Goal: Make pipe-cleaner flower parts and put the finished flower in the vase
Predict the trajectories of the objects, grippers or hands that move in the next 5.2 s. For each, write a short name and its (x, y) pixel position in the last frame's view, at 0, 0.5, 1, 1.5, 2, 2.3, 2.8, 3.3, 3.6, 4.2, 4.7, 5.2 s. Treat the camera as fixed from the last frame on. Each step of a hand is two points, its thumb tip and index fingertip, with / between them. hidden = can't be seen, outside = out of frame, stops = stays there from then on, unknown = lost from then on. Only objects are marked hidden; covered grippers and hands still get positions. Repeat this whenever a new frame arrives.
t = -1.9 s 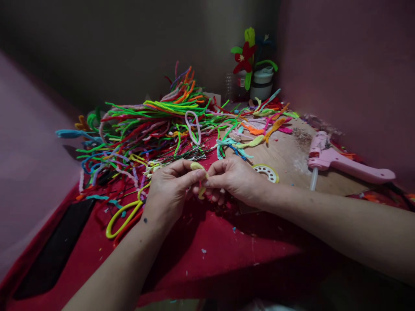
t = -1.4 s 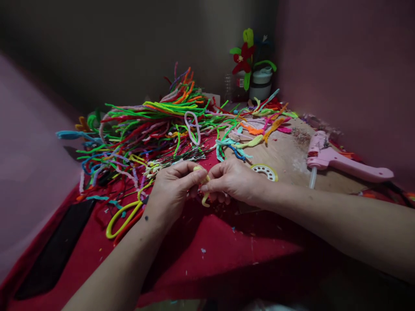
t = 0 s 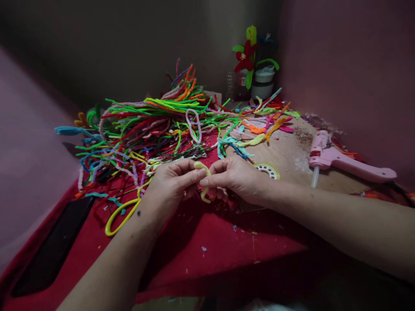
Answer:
pale yellow pipe-cleaner petal: (204, 172) (203, 173) (201, 176) (204, 173) (206, 175) (209, 161) (211, 162) (215, 153) (216, 150) (216, 153) (212, 157) (213, 159)
left hand: (208, 172)/(205, 178) (207, 179)/(207, 178) (204, 186)/(204, 182) (206, 179)/(207, 174) (207, 172)/(210, 174) (206, 168)/(210, 171) (203, 175)/(205, 180) (220, 172)/(218, 181) (223, 173)/(220, 176) (217, 169)/(216, 172) (213, 169)/(212, 178) (214, 169)/(213, 180)
right hand: (201, 183)/(212, 188) (211, 181)/(213, 188) (202, 189)/(207, 190) (203, 183)/(210, 185) (208, 188)/(212, 187) (201, 174)/(214, 176) (205, 171)/(217, 178) (206, 162)/(215, 167) (208, 158)/(216, 163) (207, 160)/(214, 161) (211, 167)/(210, 168) (209, 168)/(212, 171)

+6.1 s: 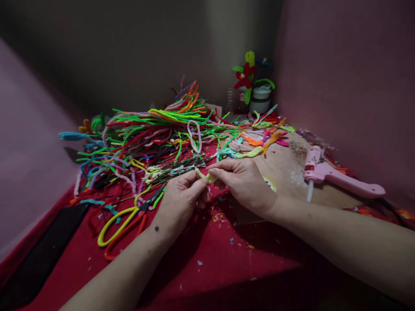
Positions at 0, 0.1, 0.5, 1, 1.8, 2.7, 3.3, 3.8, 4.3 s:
pale yellow pipe-cleaner petal: (209, 177) (211, 178) (198, 166) (191, 165) (191, 175) (190, 170) (200, 162) (205, 167) (203, 170)
left hand: (210, 179)/(210, 191) (212, 179)/(210, 192) (201, 172)/(202, 182) (198, 171)/(199, 182) (205, 174)/(203, 187) (204, 172)/(206, 183) (208, 175)/(210, 178) (207, 176)/(208, 177) (209, 177)/(211, 187)
right hand: (209, 170)/(204, 174) (210, 169)/(205, 175) (228, 141)/(218, 146) (230, 127)/(223, 120) (202, 166)/(203, 173) (203, 157)/(210, 175) (204, 169)/(209, 179) (210, 177)/(212, 187) (211, 178)/(215, 188)

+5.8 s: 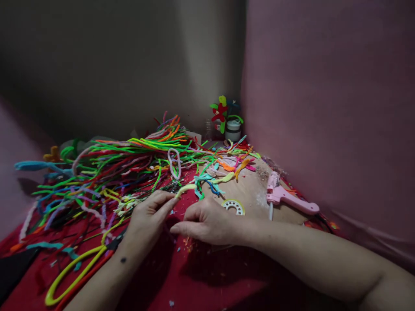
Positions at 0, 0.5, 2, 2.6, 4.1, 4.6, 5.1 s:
pale yellow pipe-cleaner petal: (185, 188) (221, 178) (226, 178) stops
long pale yellow pipe cleaner: hidden hidden hidden hidden hidden (196, 196) (178, 191)
left hand: (180, 198)/(181, 202) (218, 173)/(217, 175) outside (106, 167)/(117, 164) unknown
right hand: (171, 231)/(195, 237) (175, 241)/(195, 240) (181, 238)/(199, 248) (183, 228)/(204, 239) (178, 227)/(187, 236) (204, 171)/(198, 180) (209, 168)/(205, 173)

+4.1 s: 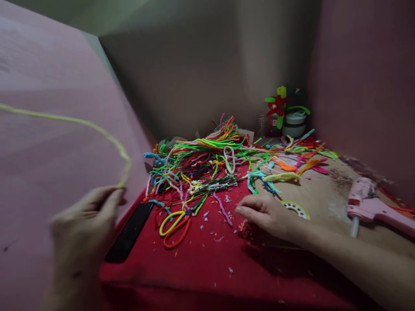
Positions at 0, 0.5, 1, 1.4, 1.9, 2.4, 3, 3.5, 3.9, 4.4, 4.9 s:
long pale yellow pipe cleaner: hidden (252, 187) (236, 180) (240, 181) (248, 184) (241, 174) (237, 169) (233, 185) (233, 181) (227, 184) (241, 168)
right hand: (237, 209)/(244, 219) (260, 165)/(254, 173) (265, 163)/(262, 167) (260, 168)/(258, 171) (252, 178)/(251, 176) (246, 190)/(237, 176) (243, 196)/(243, 201) (241, 207)/(249, 214) (242, 208)/(250, 213) (242, 210)/(250, 215) (244, 192)/(251, 199)

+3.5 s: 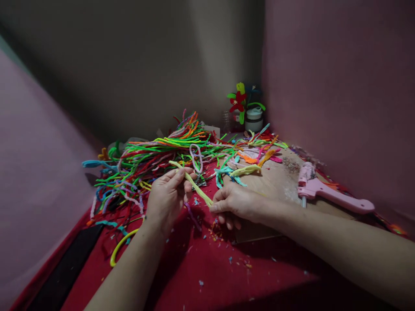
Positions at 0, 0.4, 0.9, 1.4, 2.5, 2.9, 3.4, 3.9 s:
long pale yellow pipe cleaner: (198, 188) (198, 184) (189, 189) (204, 168) (189, 174) (193, 180) (200, 183) (204, 188)
left hand: (189, 170)/(192, 171) (180, 173)/(180, 166) (172, 173)/(169, 168) (198, 181)/(198, 178) (208, 184)/(206, 190) (203, 180)/(198, 184) (207, 183)/(204, 194) (207, 196)/(210, 200)
right hand: (209, 211)/(217, 217) (209, 212)/(217, 216) (209, 215)/(217, 219) (210, 193)/(217, 201) (207, 196)/(208, 203) (207, 196)/(209, 203) (209, 195)/(211, 201) (213, 201)/(214, 206)

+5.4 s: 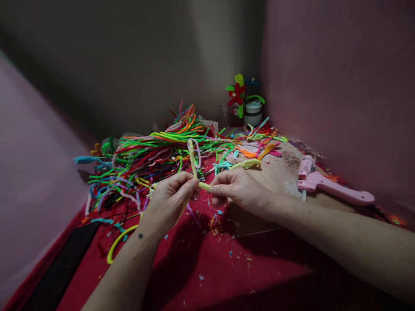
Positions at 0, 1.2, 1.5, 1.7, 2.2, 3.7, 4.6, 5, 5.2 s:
long pale yellow pipe cleaner: (196, 178) (209, 196) (206, 199) (210, 202) (212, 208) (214, 178) stops
left hand: (199, 181)/(198, 193) (204, 186)/(202, 196) (204, 186)/(203, 196) (206, 188)/(206, 194) (210, 187)/(209, 195) (208, 185)/(206, 186) (214, 188)/(214, 197) (214, 190)/(212, 195) (216, 191)/(211, 189)
right hand: (206, 190)/(212, 198) (210, 198)/(214, 205) (208, 199)/(213, 203) (206, 202)/(210, 205) (206, 206)/(211, 208) (209, 184)/(213, 188) (209, 187)/(215, 193) stops

